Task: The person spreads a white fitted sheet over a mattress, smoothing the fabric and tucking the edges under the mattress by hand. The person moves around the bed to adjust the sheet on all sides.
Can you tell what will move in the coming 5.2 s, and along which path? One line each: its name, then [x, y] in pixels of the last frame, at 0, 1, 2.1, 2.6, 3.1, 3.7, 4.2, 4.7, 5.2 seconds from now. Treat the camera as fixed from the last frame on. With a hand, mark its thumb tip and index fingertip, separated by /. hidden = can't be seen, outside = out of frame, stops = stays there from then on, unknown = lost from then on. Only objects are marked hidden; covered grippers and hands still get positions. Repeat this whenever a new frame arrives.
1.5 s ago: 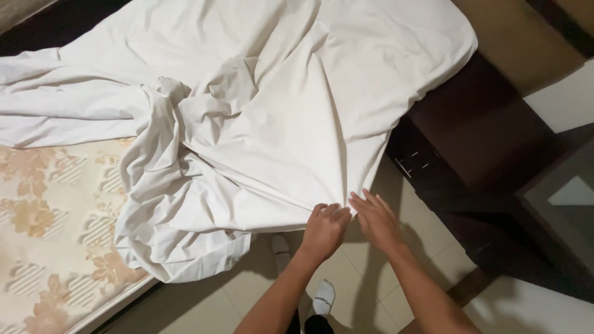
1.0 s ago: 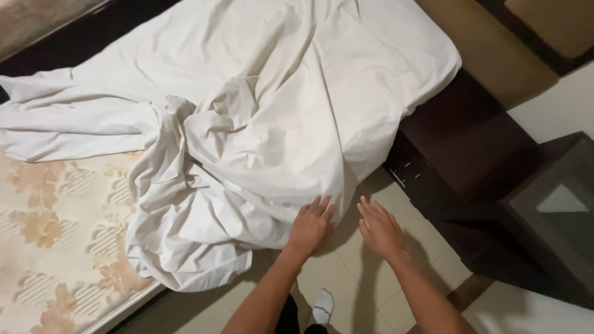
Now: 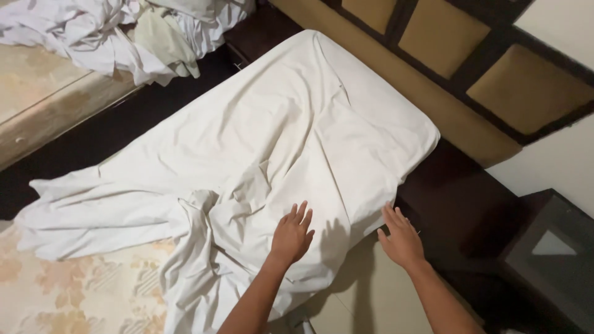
white fitted sheet: [265, 181] [265, 181] [260, 156] [248, 150] [244, 153] [246, 162] [246, 158] [248, 160] [255, 161]
left hand: [312, 234]/[309, 211] [282, 171]/[278, 156] [288, 157]/[283, 153] [262, 151]/[260, 142] [271, 172]/[267, 157] [276, 188]/[272, 175] [267, 192]/[269, 186] [274, 204]/[278, 194] [281, 208]/[287, 204]
right hand: [380, 230]/[384, 206] [336, 172]/[338, 155] [311, 165]/[313, 154] [310, 160]/[309, 156] [307, 173]/[306, 160] [307, 181]/[306, 171] [301, 183]/[300, 175] [300, 211]/[310, 189] [301, 223]/[301, 209]

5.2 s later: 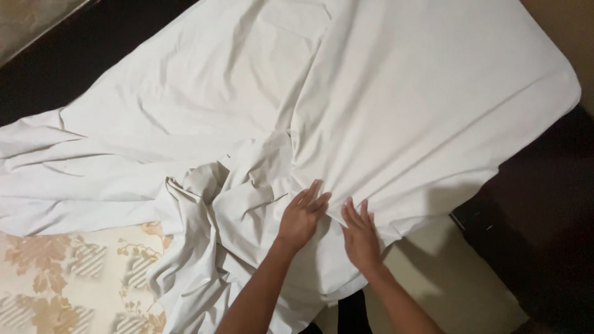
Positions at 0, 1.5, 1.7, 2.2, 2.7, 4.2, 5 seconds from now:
white fitted sheet: [283, 135] [278, 155] [276, 154] [277, 164] [270, 172] [296, 136] [296, 136]
left hand: [317, 211]/[325, 205] [277, 277]/[271, 256] [302, 292]/[298, 268] [333, 290]/[310, 259] [325, 296]/[324, 275] outside outside
right hand: [342, 226]/[342, 207] [290, 280]/[285, 256] [317, 282]/[315, 254] [346, 286]/[343, 251] [346, 285]/[333, 257] outside outside

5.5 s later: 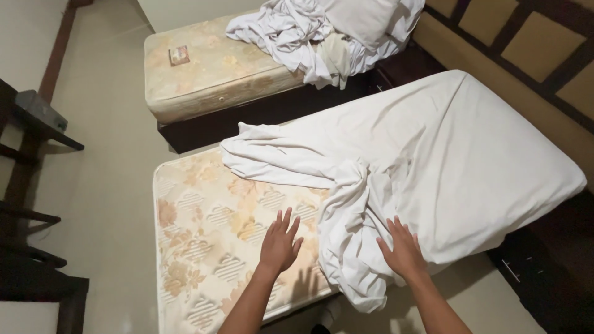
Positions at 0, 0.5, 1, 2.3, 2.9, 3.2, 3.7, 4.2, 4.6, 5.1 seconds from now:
white fitted sheet: [404, 172] [404, 172] [393, 159] [408, 155] [388, 157] [390, 162] [383, 162] stops
left hand: [301, 240]/[298, 217] [326, 202]/[324, 183] [339, 189]/[338, 174] [347, 194]/[345, 173] [287, 209]/[293, 202] [267, 218]/[276, 209] [292, 231]/[290, 208] [304, 227]/[308, 219] [274, 221]/[276, 214] [264, 228]/[261, 209]
right hand: [379, 240]/[390, 220] [375, 207]/[383, 192] [366, 179]/[376, 170] [355, 185]/[352, 173] [301, 210]/[301, 197] [276, 226]/[281, 202] [303, 226]/[300, 212] [334, 240]/[331, 224] [279, 235]/[284, 210] [274, 223]/[270, 210]

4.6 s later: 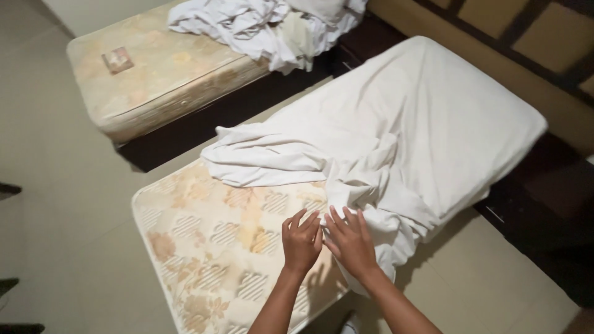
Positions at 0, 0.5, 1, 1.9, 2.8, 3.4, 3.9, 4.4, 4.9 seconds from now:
white fitted sheet: [381, 148] [376, 148] [388, 147] [341, 160] [360, 168] stops
left hand: [318, 228]/[319, 220] [310, 238]/[303, 219] [351, 227]/[346, 204] [227, 228]/[225, 223] [242, 239]/[225, 218] [313, 240]/[305, 212] [376, 255]/[374, 225] [440, 274]/[435, 242] [464, 264]/[460, 233]
right hand: [326, 241]/[326, 215] [320, 231]/[314, 218] [370, 225]/[361, 210] [265, 225]/[257, 215] [282, 225]/[280, 204] [378, 243]/[387, 217] [464, 288]/[487, 261] [548, 312]/[572, 281] [587, 302]/outside

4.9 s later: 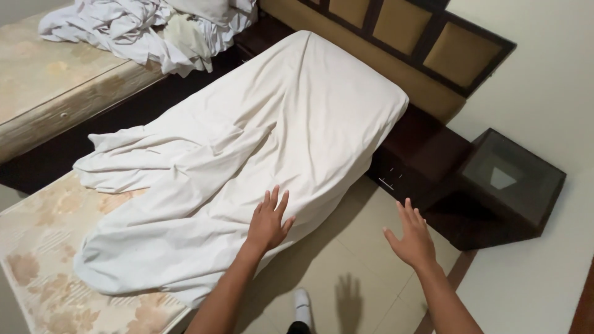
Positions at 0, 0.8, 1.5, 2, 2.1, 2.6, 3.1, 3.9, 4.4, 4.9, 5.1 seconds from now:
left hand: [292, 219]/[286, 192] [296, 188]/[286, 173] [297, 197]/[282, 186] [300, 196]/[283, 183] [301, 200]/[283, 186] [298, 202]/[283, 185] [297, 202]/[283, 186] [288, 205]/[275, 190] [288, 211]/[280, 195] [272, 228]/[270, 214] [269, 228]/[273, 217]
right hand: [386, 229]/[400, 201] [359, 169]/[359, 149] [314, 177]/[309, 162] [304, 184]/[302, 164] [304, 184]/[302, 164] [303, 184]/[301, 163] [302, 186]/[301, 165] [294, 184]/[295, 168] [289, 211]/[285, 195] [290, 215]/[287, 196] [288, 218]/[288, 198]

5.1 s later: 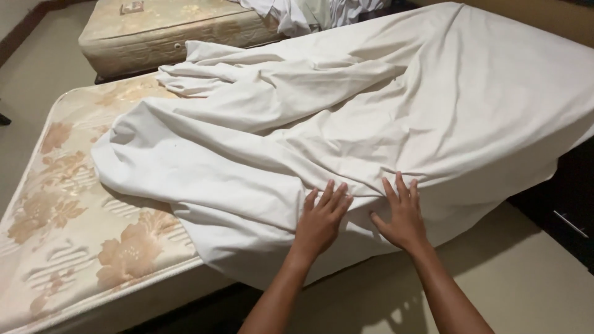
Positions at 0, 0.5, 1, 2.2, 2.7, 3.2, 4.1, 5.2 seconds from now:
white fitted sheet: [343, 125] [346, 123] [347, 124] [328, 131] [323, 135] [327, 131] [329, 125] [303, 144]
left hand: [335, 214]/[348, 197] [321, 246]/[323, 240] [276, 240]/[272, 211] [230, 279]/[226, 246] [215, 261]/[222, 247] [263, 199]/[262, 191] [285, 201]/[288, 183] [219, 278]/[226, 263]
right hand: [371, 216]/[383, 179] [366, 241]/[350, 211] [339, 243]/[344, 208] [290, 240]/[274, 218] [296, 227]/[280, 203] [298, 206]/[298, 159] [297, 209]/[290, 179] [250, 272]/[234, 251]

